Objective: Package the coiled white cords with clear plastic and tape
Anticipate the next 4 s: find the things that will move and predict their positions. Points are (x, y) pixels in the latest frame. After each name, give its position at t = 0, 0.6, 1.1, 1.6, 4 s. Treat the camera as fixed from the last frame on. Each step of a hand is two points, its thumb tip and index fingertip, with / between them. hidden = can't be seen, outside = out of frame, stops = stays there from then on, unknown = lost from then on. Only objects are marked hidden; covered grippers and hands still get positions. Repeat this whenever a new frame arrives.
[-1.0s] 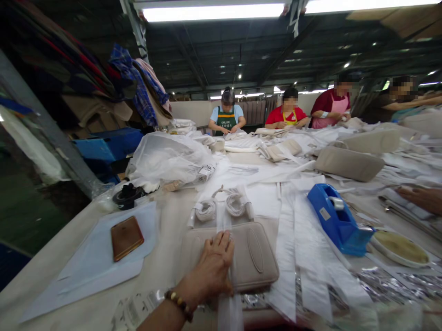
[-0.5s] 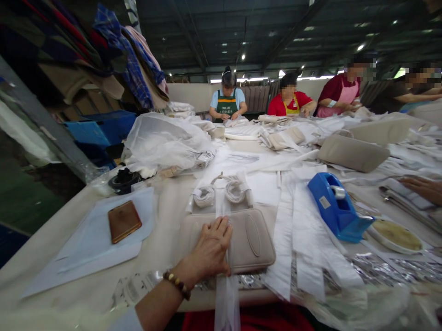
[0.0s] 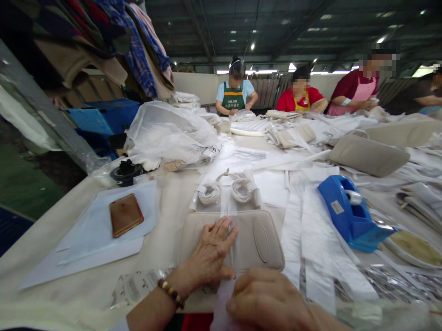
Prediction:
clear plastic strip: (224, 299) (229, 226) (232, 229) (232, 230) (232, 214)
left hand: (231, 269)/(236, 231) (228, 249)/(235, 239) (229, 251)/(232, 236) (217, 240)/(228, 229) (234, 232)/(236, 214)
right hand: (239, 301)/(228, 300) (231, 216)/(233, 216) (233, 215)/(234, 213) (233, 213)/(234, 212) unknown

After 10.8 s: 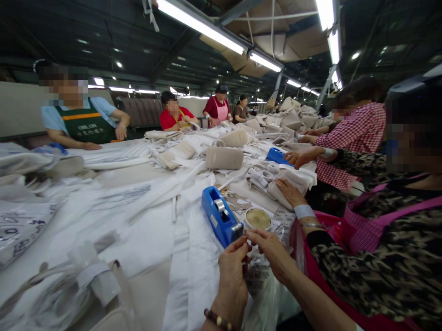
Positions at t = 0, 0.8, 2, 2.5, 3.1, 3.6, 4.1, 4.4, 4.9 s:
piece of clear tape: (246, 237) (244, 241) (161, 295) outside outside outside hidden hidden hidden
right hand: (246, 232)/(245, 240) (242, 235)/(245, 238) (159, 294)/(165, 295) outside outside outside/(47, 316) outside outside outside

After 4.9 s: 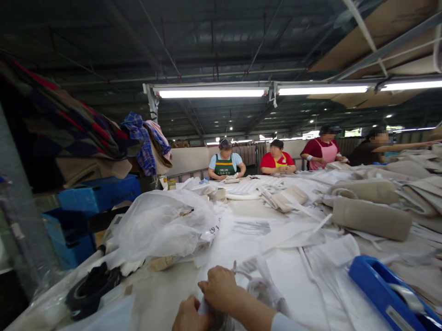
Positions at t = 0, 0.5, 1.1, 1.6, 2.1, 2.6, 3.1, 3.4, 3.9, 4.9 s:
coiled white cord: (215, 313) (213, 312) (222, 325) (219, 329) outside stops
coiled white cord: (262, 292) (262, 292) (262, 292) (262, 292) (262, 292) (262, 292) (263, 292) (260, 293) (261, 300) (262, 302)
right hand: (203, 286)/(206, 285) (203, 290)/(208, 280) (201, 291)/(206, 284) (199, 289)/(205, 285) (198, 284)/(206, 282) (254, 254)/(266, 268) (260, 272)/(263, 280) (257, 274)/(260, 278) (254, 276)/(260, 280) (248, 265)/(253, 272)

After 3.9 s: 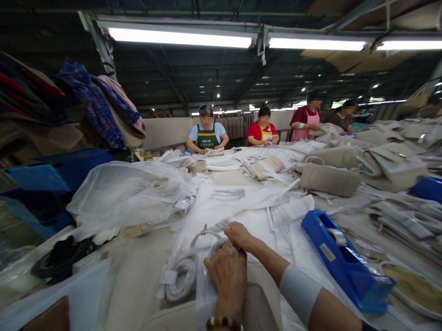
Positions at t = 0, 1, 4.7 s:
right hand: (222, 233)/(227, 236) (217, 225)/(222, 230) (359, 190)/(365, 193)

